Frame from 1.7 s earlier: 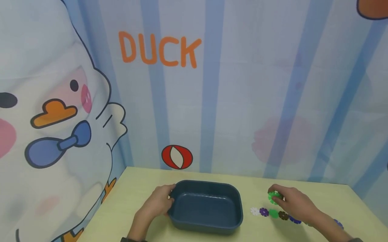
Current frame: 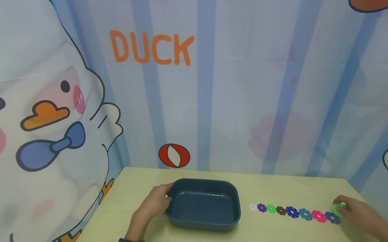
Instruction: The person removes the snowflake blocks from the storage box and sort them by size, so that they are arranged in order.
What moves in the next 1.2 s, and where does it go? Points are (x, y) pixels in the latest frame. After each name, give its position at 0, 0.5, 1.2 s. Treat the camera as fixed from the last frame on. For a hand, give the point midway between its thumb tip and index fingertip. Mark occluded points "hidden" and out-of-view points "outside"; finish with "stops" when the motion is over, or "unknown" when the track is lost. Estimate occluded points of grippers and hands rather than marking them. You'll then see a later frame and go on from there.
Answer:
large green snowflake block: (339, 209) (347, 217) (345, 219)
right hand: (321, 202) (330, 210) (329, 211)

